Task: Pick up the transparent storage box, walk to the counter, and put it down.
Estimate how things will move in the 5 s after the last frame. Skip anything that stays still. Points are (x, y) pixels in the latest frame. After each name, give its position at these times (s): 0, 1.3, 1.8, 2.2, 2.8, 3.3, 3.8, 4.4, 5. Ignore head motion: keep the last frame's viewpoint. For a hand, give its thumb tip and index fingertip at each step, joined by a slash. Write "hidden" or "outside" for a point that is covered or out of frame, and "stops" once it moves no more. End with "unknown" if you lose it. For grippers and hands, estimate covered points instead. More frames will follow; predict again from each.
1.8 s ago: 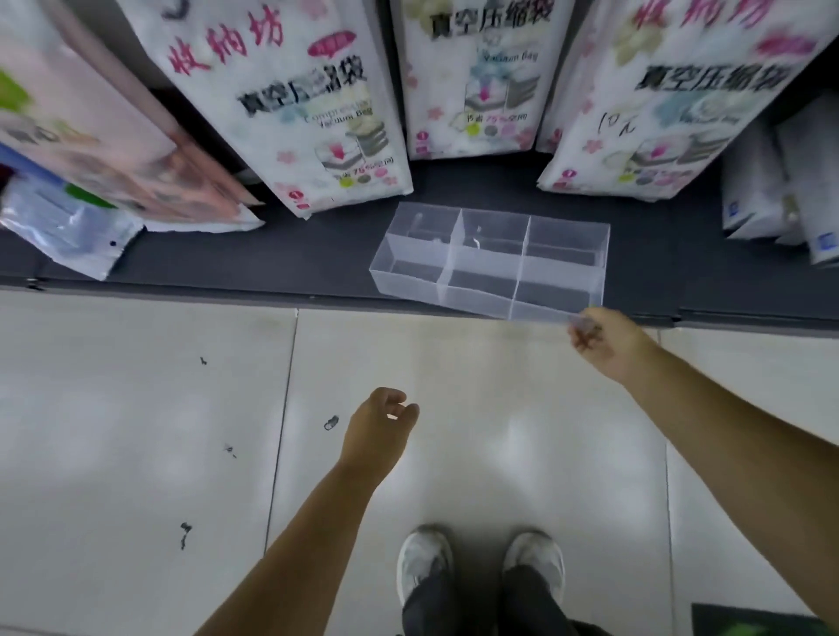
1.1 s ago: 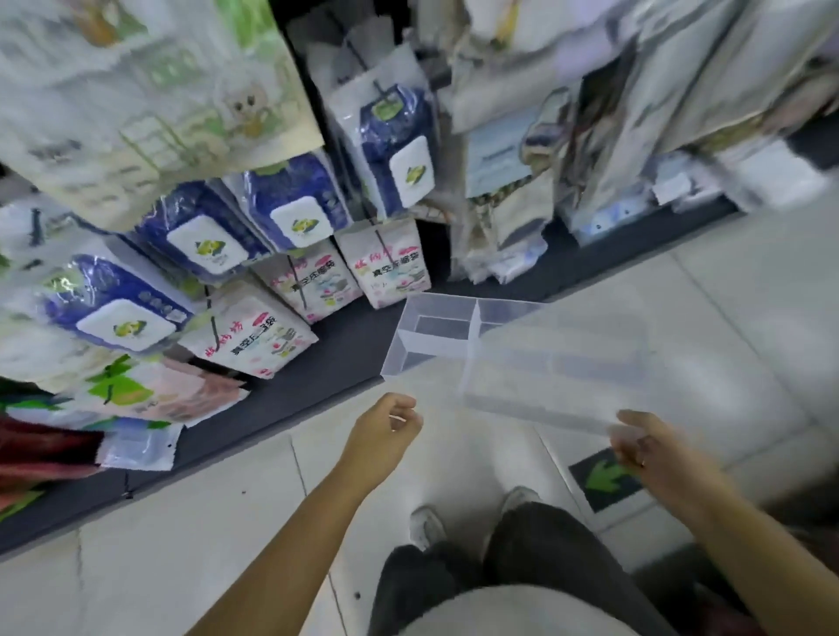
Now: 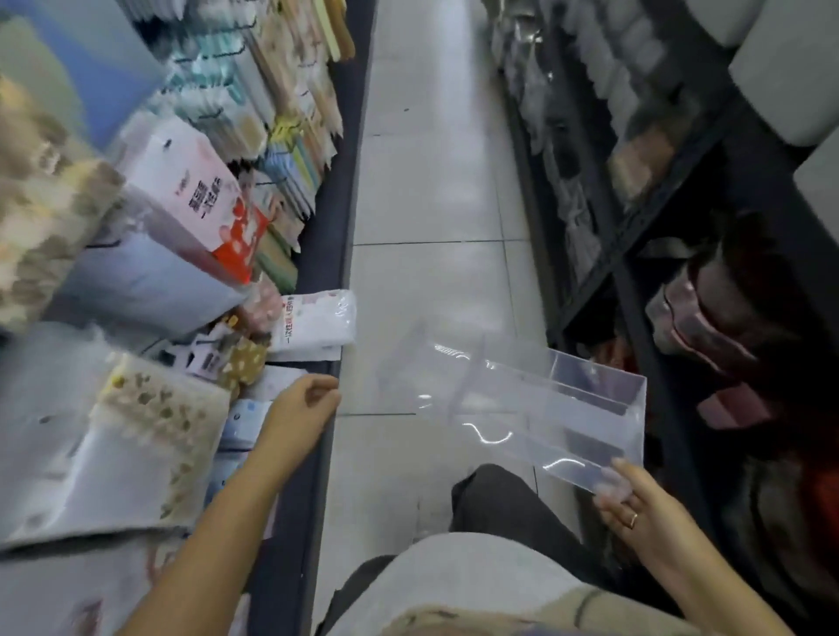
transparent divided storage box: (522, 400) outside outside outside outside outside outside outside outside
left hand: (337, 394)/(339, 386) outside outside outside outside outside outside outside outside
right hand: (610, 462)/(598, 470) outside/(487, 11) outside outside outside outside outside outside outside

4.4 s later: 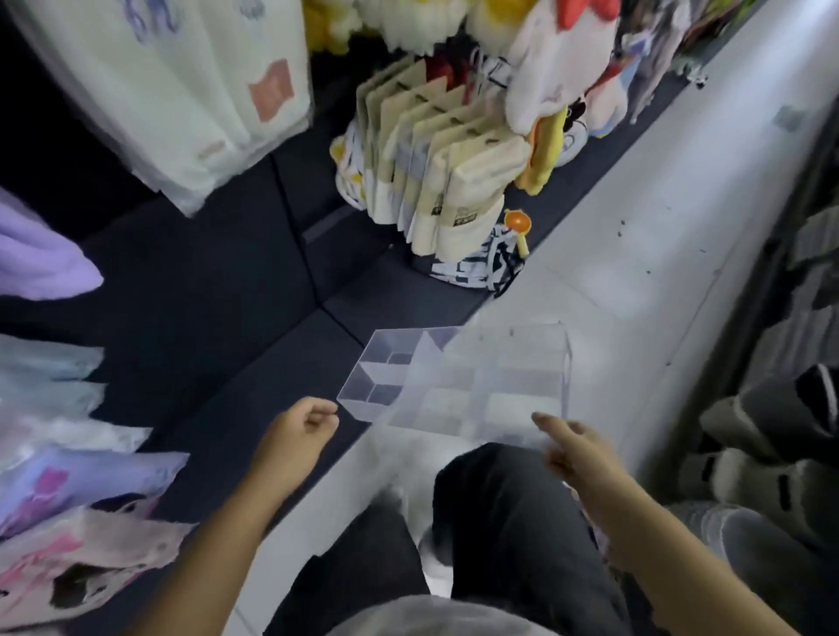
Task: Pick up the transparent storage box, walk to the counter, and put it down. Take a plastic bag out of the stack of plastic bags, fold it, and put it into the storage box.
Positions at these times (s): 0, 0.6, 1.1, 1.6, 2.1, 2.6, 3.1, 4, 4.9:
transparent divided storage box: (461, 382) (386, 308) (350, 332) (353, 337) (342, 330) stops
translucent plastic bag: hidden hidden hidden hidden hidden hidden (428, 397) (450, 384) (471, 387)
left hand: (334, 417)/(340, 410) (363, 335)/(357, 340) (376, 380)/(359, 382) (391, 387)/(369, 380) (390, 386)/(370, 381) (391, 387)/(369, 381) (418, 396)/(400, 392) (451, 364)/(436, 360) (443, 362)/(427, 359)
right hand: (532, 413)/(536, 432) (425, 301)/(438, 301) (391, 316)/(391, 316) (395, 324)/(392, 306) (361, 357)/(348, 334) (412, 393)/(410, 383) (423, 371)/(431, 372) (450, 360)/(453, 361) (454, 342)/(457, 349)

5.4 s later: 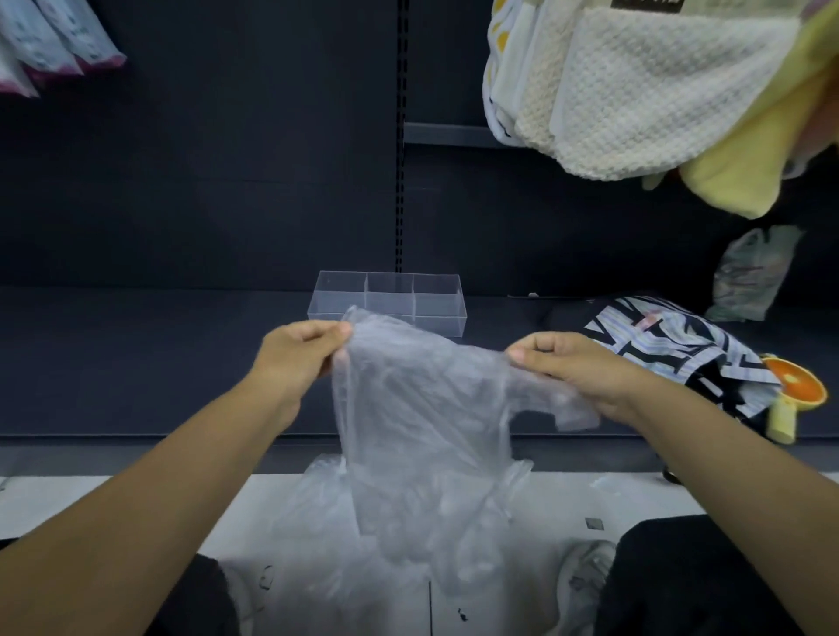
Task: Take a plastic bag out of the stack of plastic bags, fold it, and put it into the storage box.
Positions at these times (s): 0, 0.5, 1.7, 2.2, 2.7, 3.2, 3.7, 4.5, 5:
translucent plastic bag: (426, 433) (374, 413) (371, 405) (371, 403) (390, 397) (403, 393) (407, 395) (385, 388) (386, 379)
left hand: (350, 325)/(354, 328) (298, 346)/(301, 348) (308, 394)/(323, 417) (320, 413)/(324, 434) (339, 410)/(331, 426) (380, 389)/(370, 368) (390, 396)/(374, 371) (341, 414)/(334, 424) (333, 361)/(329, 371)
right hand: (506, 354)/(502, 362) (481, 413)/(485, 380) (418, 433)/(420, 430) (454, 405)/(472, 419) (503, 408)/(502, 402) (410, 384)/(410, 363) (500, 369)/(515, 351) (482, 415)/(484, 418) (480, 353)/(482, 361)

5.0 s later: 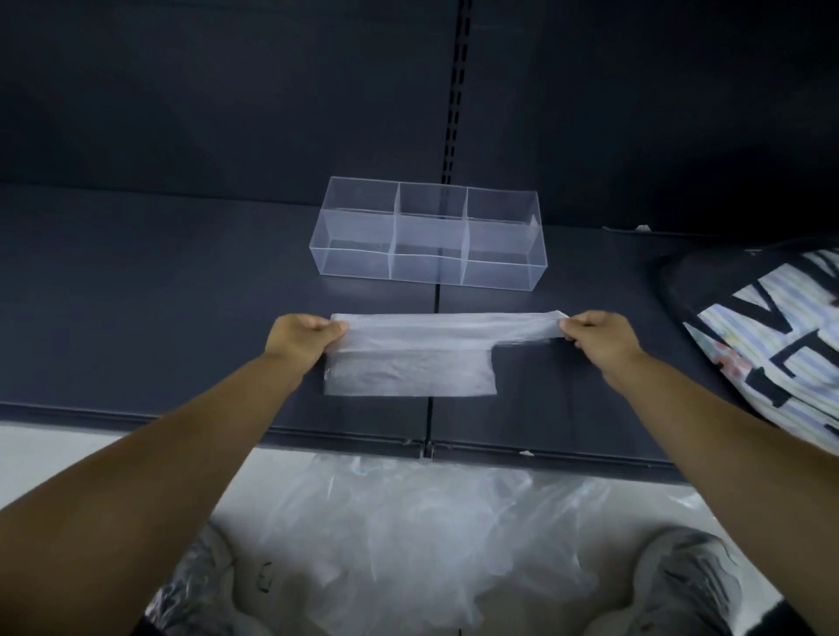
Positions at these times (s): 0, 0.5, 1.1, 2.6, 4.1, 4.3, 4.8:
translucent plastic bag: (419, 351) (426, 354) (422, 358) (444, 376) (449, 371) (449, 372) (462, 409)
left hand: (346, 322)/(341, 334) (383, 344)/(390, 307) (384, 376)/(352, 327) (366, 387)/(370, 402) (423, 416)/(391, 369) (422, 420)/(390, 366) (544, 474)/(508, 383)
right hand: (561, 323)/(562, 335) (514, 319)/(518, 306) (509, 337)/(531, 303) (507, 346)/(507, 377) (547, 349)/(552, 322) (548, 345)/(551, 349) (574, 421)/(587, 411)

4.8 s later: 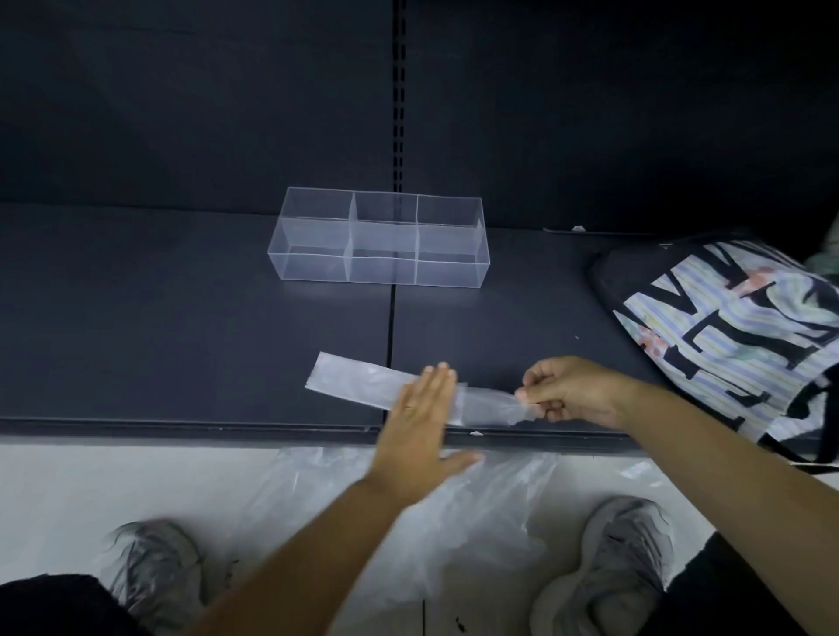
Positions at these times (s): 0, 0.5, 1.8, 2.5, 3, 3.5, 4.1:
translucent plastic bag: (413, 393) (387, 384) (399, 386) (401, 385) (396, 382) (386, 384) (443, 251)
left hand: (486, 446)/(454, 368) (408, 362)/(434, 356) (403, 391)/(410, 404) (398, 390)/(390, 352) (407, 402)/(374, 349) (395, 370)/(355, 331) (366, 338)/(365, 340)
right hand: (513, 398)/(523, 389) (434, 382)/(426, 390) (425, 414)/(414, 388) (415, 381)/(414, 385) (421, 388)/(426, 387) (395, 384)/(403, 369) (458, 243)/(468, 240)

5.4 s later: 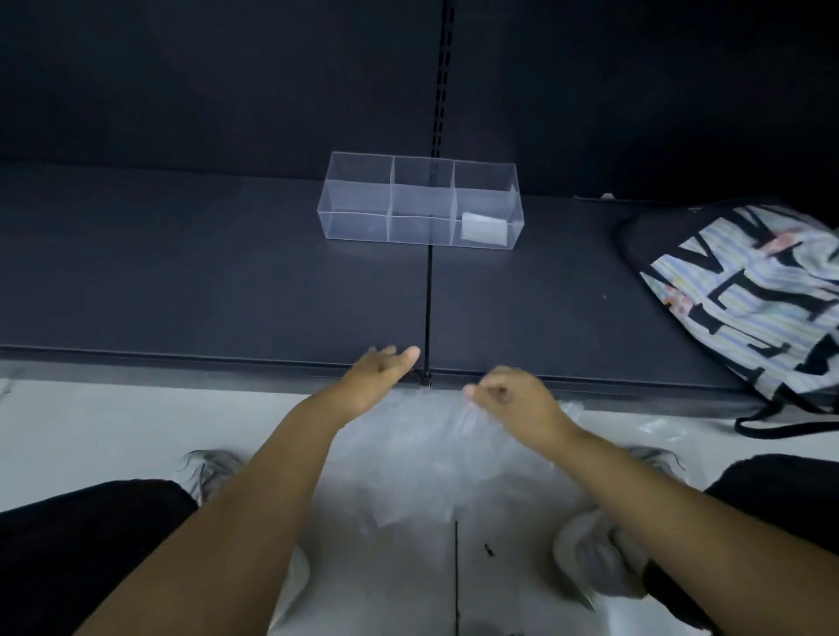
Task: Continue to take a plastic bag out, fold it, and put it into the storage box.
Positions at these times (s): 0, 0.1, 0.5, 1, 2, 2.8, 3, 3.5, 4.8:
translucent plastic bag: (446, 433) (443, 431) (472, 427) (473, 426) (420, 440) (464, 412) (475, 379) (432, 345) (413, 354)
left hand: (422, 350)/(406, 350) (447, 361)/(445, 362) (459, 353)/(468, 371) (463, 359)/(466, 362) (400, 332)/(412, 365) (418, 322)/(417, 338) (385, 304)/(388, 318) (358, 317)/(358, 347) (362, 282)/(364, 297)
right hand: (464, 388)/(485, 412) (478, 342)/(506, 380) (546, 316)/(553, 350) (594, 327)/(601, 333) (453, 388)/(454, 388) (517, 324)/(521, 337) (569, 288)/(562, 315) (508, 353)/(515, 319) (559, 296)/(557, 290)

